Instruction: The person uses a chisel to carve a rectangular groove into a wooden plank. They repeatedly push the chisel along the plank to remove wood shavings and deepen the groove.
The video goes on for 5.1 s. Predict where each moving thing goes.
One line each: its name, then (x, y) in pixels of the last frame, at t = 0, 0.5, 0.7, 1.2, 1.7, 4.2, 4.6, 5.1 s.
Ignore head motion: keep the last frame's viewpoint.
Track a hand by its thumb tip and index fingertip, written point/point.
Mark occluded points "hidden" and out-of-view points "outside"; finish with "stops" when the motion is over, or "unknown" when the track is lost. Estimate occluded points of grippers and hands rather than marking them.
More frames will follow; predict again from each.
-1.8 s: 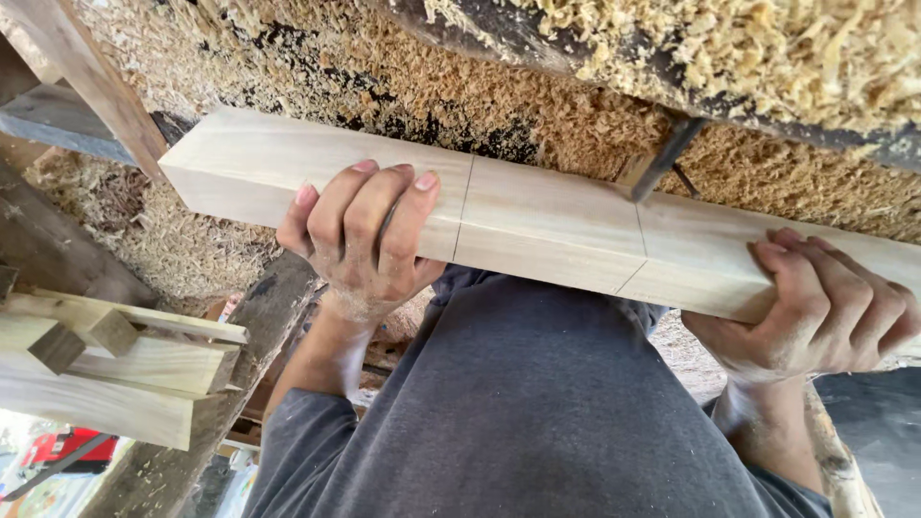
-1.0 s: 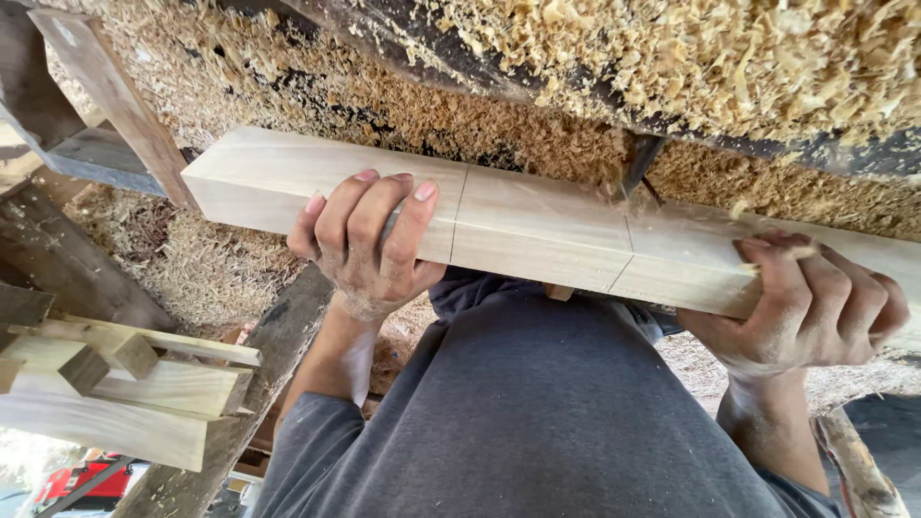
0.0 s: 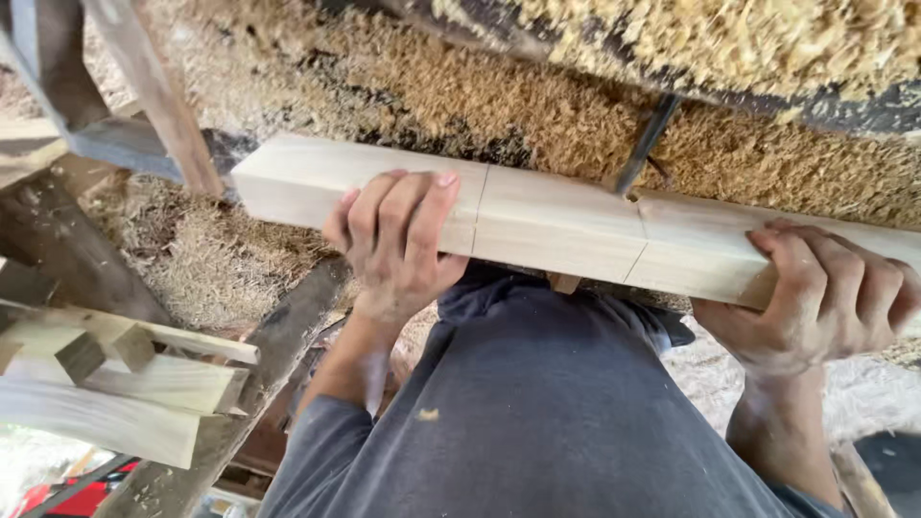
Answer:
pale wooden beam with pencil marks: (558, 227) (563, 225) (566, 226) (571, 205) (576, 238) (578, 228) (566, 239) (592, 245)
left hand: (472, 218)/(444, 185) (479, 239)/(450, 184) (494, 247)/(450, 187) (477, 202)/(447, 163) (489, 241)/(459, 200) (501, 160)/(491, 143) (481, 221)/(476, 190) (496, 244)/(484, 200)
right hand: (693, 263)/(770, 246) (676, 284)/(776, 262) (683, 267)/(783, 240) (698, 261)/(788, 235) (695, 284)/(787, 259) unknown

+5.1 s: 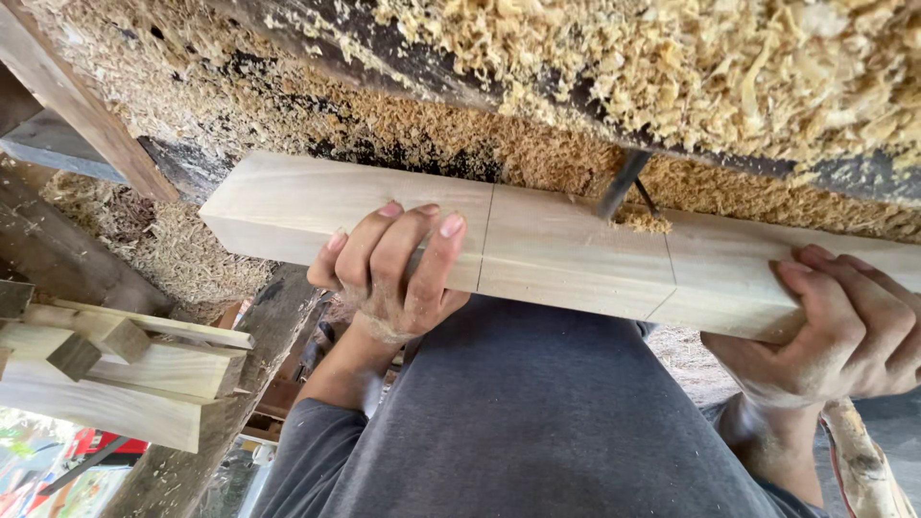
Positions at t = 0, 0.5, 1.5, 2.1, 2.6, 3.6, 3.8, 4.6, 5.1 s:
pale wooden beam with pencil marks: (576, 255) (584, 249) (594, 257) (587, 247) (618, 184) (602, 253) (566, 247) (606, 256) (614, 248)
left hand: (470, 261)/(453, 217) (479, 259)/(459, 217) (482, 244)/(466, 223) (490, 227)/(470, 197) (501, 178)/(462, 146) (479, 236)/(440, 221) (454, 243)/(440, 221) (488, 279)/(449, 223) (495, 259)/(448, 204)
right hand: (689, 303)/(795, 277) (704, 278)/(811, 258) (722, 278)/(817, 265) (731, 262)/(812, 239) (781, 215)/(867, 208) (719, 257)/(780, 255) (711, 267)/(778, 256) (670, 304)/(782, 278) (678, 283)/(804, 270)

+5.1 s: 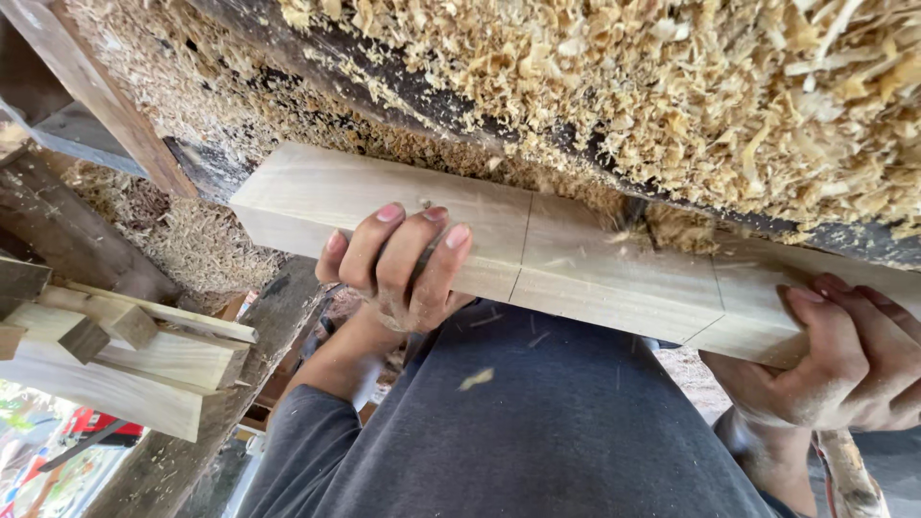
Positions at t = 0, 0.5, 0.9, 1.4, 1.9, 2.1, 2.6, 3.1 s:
pale wooden beam with pencil marks: (620, 273) (618, 282) (627, 283) (636, 275) (630, 292) (634, 290) (644, 284) (653, 275)
left hand: (503, 276)/(462, 221) (494, 268)/(454, 243) (486, 273)/(471, 245) (483, 233)/(477, 222) (495, 265)/(470, 246) (487, 267)/(476, 259) (497, 240)/(491, 241) (514, 242)/(479, 230)
right hand: (680, 310)/(805, 307) (703, 301)/(793, 306) (676, 317)/(801, 315) (681, 305)/(820, 309) (713, 309)/(797, 311) (706, 315)/(803, 318) (711, 312)/(821, 312) (733, 297)/(816, 302)

